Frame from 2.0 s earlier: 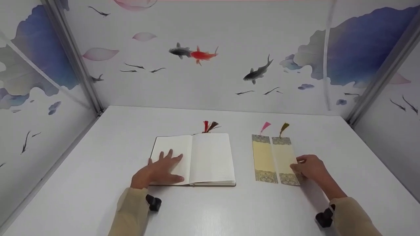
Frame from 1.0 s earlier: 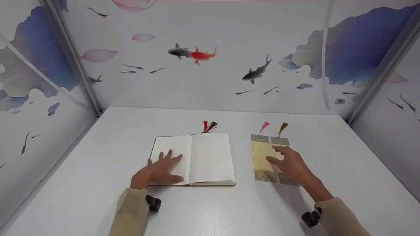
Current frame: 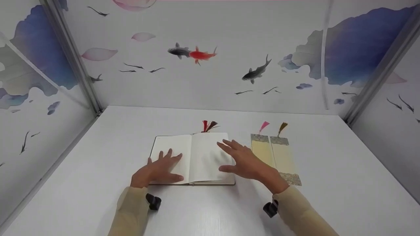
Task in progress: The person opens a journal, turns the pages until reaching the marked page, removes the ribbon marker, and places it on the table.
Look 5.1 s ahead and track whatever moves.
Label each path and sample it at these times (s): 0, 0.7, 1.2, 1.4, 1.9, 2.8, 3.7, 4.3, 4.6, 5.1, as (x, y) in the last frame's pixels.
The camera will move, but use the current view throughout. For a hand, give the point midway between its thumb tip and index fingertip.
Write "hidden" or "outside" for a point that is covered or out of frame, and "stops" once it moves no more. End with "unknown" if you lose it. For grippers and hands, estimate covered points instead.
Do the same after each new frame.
right hand: (222, 158) (211, 174) (212, 173) (214, 172) (221, 148) (225, 141) (207, 136) (189, 160) (188, 164) (190, 166)

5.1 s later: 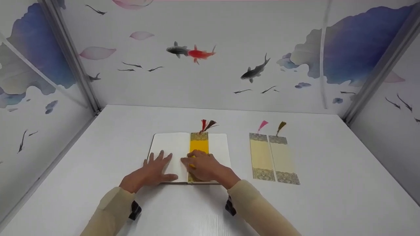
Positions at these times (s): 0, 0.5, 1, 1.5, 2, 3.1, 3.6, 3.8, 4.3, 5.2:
bright yellow bookmark with red tassel: (199, 153) (199, 153) (199, 153) (200, 156) (202, 156) (289, 126) (306, 130) (296, 140) (300, 149) (302, 159)
right hand: (188, 165) (188, 165) (201, 153) (206, 162) (214, 160) (300, 128) (316, 134) (309, 143) (313, 153) (314, 166)

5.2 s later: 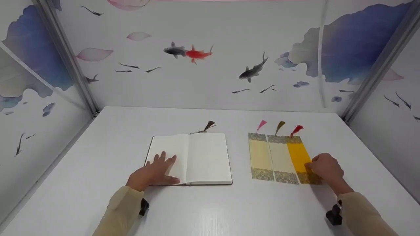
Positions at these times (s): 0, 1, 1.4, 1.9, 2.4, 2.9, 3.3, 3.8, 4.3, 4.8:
right hand: (314, 165) (266, 155) (233, 161) (214, 165) (207, 176) (214, 175) (225, 162) (235, 147) (224, 146) (207, 136)

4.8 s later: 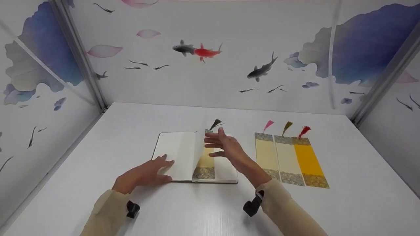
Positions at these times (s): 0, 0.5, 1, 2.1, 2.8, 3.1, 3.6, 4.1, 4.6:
cream bookmark with dark brown tassel: (206, 157) (206, 157) (206, 157) (206, 157) (205, 155) (206, 154) (212, 148) (237, 128) (283, 121)
left hand: (176, 170) (160, 140) (171, 151) (185, 166) unknown
right hand: (214, 134) (197, 160) (198, 169) (206, 157) (210, 161) (213, 161) (222, 149) (247, 132) (292, 124)

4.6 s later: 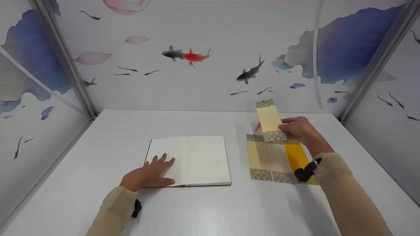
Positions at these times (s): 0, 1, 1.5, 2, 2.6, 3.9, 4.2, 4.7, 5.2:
cream bookmark with dark brown tassel: (271, 121) (317, 143) hidden hidden (318, 162) stops
right hand: (281, 124) (331, 148) unknown

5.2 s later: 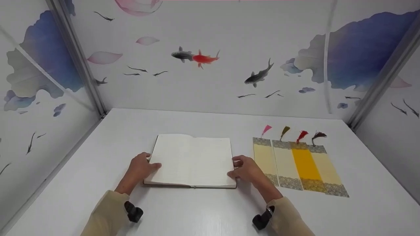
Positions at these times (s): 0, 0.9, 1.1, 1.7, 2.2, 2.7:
brown hardcover journal: (193, 162) (193, 161) (194, 160) (208, 162) (213, 159) (214, 162)
left hand: (159, 159) (160, 146) (163, 142) (194, 140) (214, 160) (215, 171)
right hand: (233, 167) (233, 167) (233, 167) (234, 167) (240, 158) (235, 167)

